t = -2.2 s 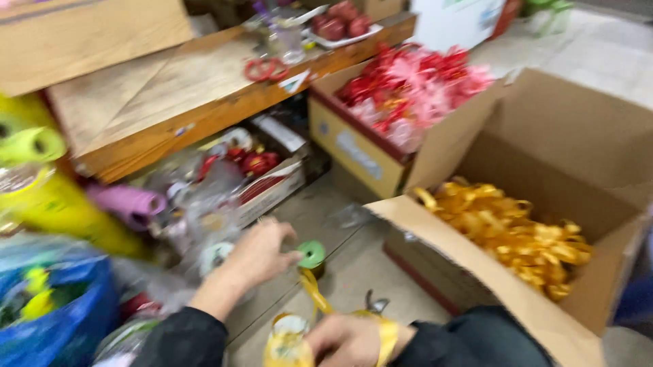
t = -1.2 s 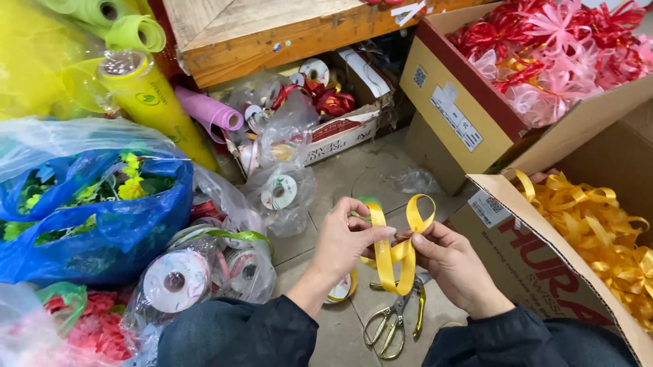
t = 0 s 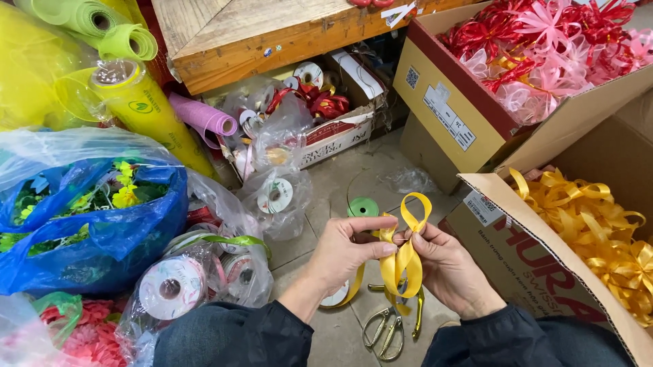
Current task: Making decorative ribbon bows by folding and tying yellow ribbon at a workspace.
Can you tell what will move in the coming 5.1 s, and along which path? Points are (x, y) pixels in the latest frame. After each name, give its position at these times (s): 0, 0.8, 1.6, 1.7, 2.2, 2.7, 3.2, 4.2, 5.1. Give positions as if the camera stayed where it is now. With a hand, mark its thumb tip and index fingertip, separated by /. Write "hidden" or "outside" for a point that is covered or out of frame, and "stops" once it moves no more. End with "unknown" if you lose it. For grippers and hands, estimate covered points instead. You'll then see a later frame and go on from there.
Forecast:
yellow ribbon bow: (405, 248) (412, 251) (435, 245) (427, 246) (414, 247) (412, 243) (412, 251) (397, 276) (387, 320)
left hand: (395, 252)/(396, 221) (392, 260)/(403, 226) (393, 247)/(381, 224) (395, 246)/(380, 233) (394, 256)/(398, 227) (395, 260)/(398, 225) (397, 266)/(403, 227) (434, 137)/(442, 114) (411, 244)/(408, 242)
right hand: (413, 239)/(399, 224) (392, 249)/(385, 231) (432, 247)/(424, 245) (426, 243)/(417, 243) (416, 243)/(406, 237) (408, 245)/(396, 238) (398, 251)/(392, 241) (404, 281)/(386, 275) (380, 336)/(371, 337)

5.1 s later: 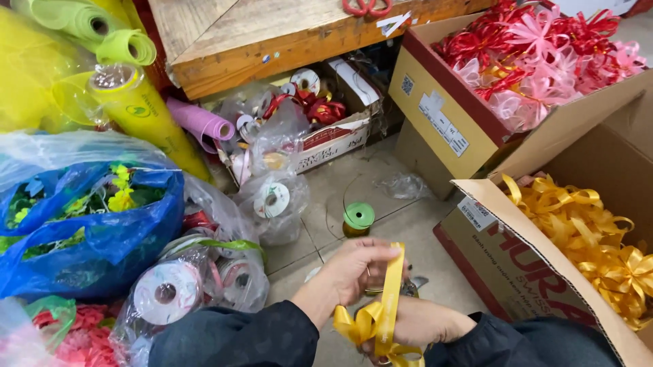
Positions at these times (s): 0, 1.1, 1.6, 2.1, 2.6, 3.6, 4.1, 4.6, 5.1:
yellow ribbon bow: (375, 328) (412, 248) (406, 251) (404, 252) (428, 263) (409, 246) (411, 248) (405, 255) (499, 198)
left hand: (400, 252)/(397, 250) (388, 247)/(387, 222) (391, 253)/(392, 225) (389, 262)/(397, 229) (393, 254)/(390, 234) (389, 255)/(396, 232) (390, 256)/(396, 230) (388, 262)/(398, 230) (402, 294)/(385, 231)
right hand: (368, 345)/(359, 346) (412, 235)/(404, 230) (404, 239)/(397, 236) (392, 249)/(385, 237) (420, 258)/(413, 261) (406, 247)/(399, 238) (405, 245)/(397, 236) (391, 253)/(388, 244) (480, 190)/(486, 184)

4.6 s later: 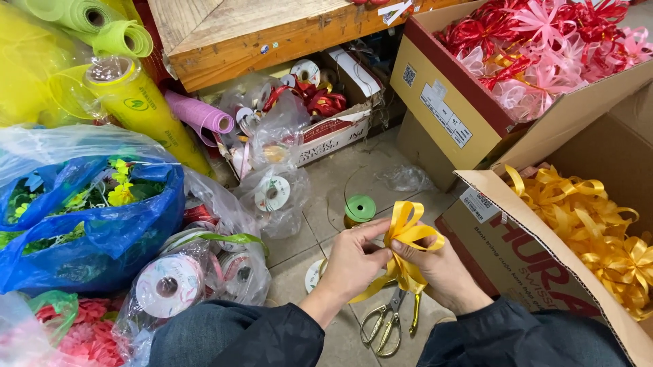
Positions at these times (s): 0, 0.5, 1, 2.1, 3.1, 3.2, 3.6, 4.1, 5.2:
yellow ribbon bow: (407, 245) (503, 187) (546, 183) (365, 334) (411, 240) (410, 241) (407, 241) (398, 236) (419, 238)
left hand: (391, 252)/(400, 220) (405, 284)/(387, 221) (423, 268)/(425, 267) (417, 282)/(421, 306) (380, 243)/(379, 211) (380, 243)/(380, 210) (383, 245)/(384, 212) (376, 244)/(383, 210) (384, 239)/(384, 230)
right hand: (393, 243)/(390, 234) (484, 179)/(490, 172) (533, 168)/(534, 163) (364, 317)/(352, 307) (404, 232)/(395, 226) (406, 230)/(396, 224) (406, 228)/(396, 226) (391, 238)/(388, 231) (416, 236)/(409, 227)

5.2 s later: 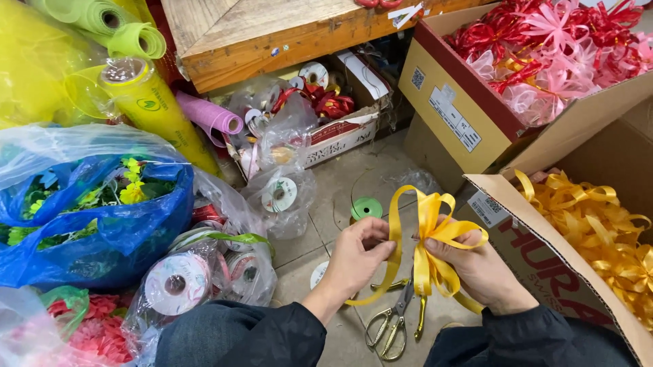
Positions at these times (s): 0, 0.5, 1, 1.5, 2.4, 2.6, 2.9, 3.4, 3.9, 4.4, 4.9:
yellow ribbon bow: (430, 243) (427, 239) (415, 237) (417, 244) (550, 184) (489, 195) (375, 318) (378, 344) (410, 241) (424, 240) (416, 241)
left hand: (394, 243)/(394, 234) (394, 255)/(403, 223) (397, 260)/(401, 224) (395, 261)/(401, 224) (376, 288)/(377, 271) (358, 225)/(363, 197) (399, 188)/(379, 176) (426, 296)/(427, 316) (370, 223)/(369, 217) (393, 246)/(392, 220) (395, 253)/(397, 222)
right hand: (426, 241)/(419, 231) (419, 239)/(413, 230) (407, 242)/(406, 229) (405, 238)/(405, 230) (526, 174)/(537, 172) (484, 230)/(485, 207) (376, 336)/(369, 330) (365, 317)/(357, 311) (400, 236)/(395, 239) (413, 227)/(401, 227) (410, 233)/(400, 231)

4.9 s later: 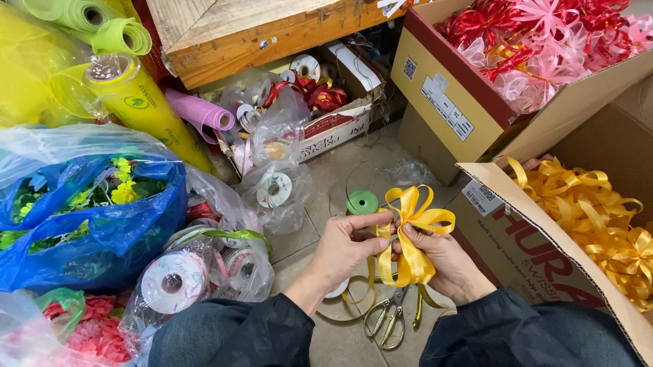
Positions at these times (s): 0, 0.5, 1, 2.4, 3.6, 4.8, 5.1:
yellow ribbon bow: (410, 232) (400, 236) (402, 238) (278, 190) (355, 194) (380, 197) (380, 193)
thin gold twist tie: hidden hidden hidden hidden (365, 195) (398, 187) (395, 188)
left hand: (390, 245)/(391, 213) (384, 249)/(391, 220) (392, 242)/(387, 233) (274, 187)/(273, 186) (353, 192)/(348, 186) (374, 194)/(378, 186) (373, 184)/(373, 176)
right hand: (404, 224)/(395, 223) (386, 240)/(389, 232) (386, 233)/(386, 221) (334, 230)/(337, 230) (386, 200)/(374, 197) (397, 194)/(393, 188) (417, 189)/(409, 184)

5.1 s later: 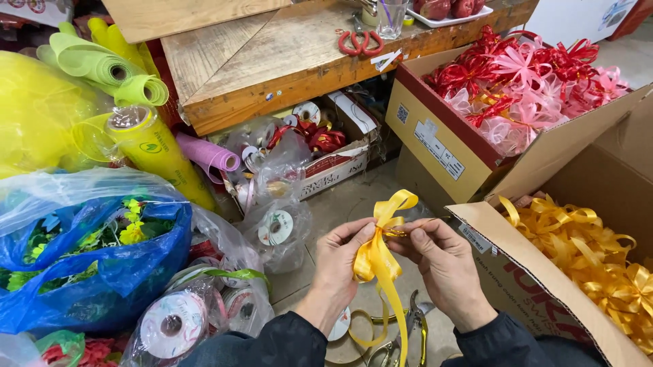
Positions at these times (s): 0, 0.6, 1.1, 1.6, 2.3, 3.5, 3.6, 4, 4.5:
yellow ribbon bow: (380, 236) (386, 242) (401, 246) (414, 236) (401, 248) (398, 248) (400, 245) (387, 239) (391, 239)
thin gold twist tie: (394, 232) (408, 250) (411, 219) (379, 240) (403, 244) (405, 250) (401, 243) (408, 234) (405, 240)
left hand: (373, 228)/(373, 220) (381, 233)/(382, 225) (397, 242)/(396, 231) (392, 251)/(403, 246) (397, 249)/(398, 246) (395, 247)/(393, 244) (400, 249)/(396, 246) (385, 244)/(387, 242) (384, 248)/(389, 245)
right hand: (415, 233)/(407, 228) (400, 249)/(395, 241) (416, 234)/(413, 233) (408, 246)/(402, 243) (408, 243)/(407, 243) (408, 248)/(403, 241) (409, 247)/(406, 243) (450, 225)/(448, 210) (418, 241)/(421, 239)

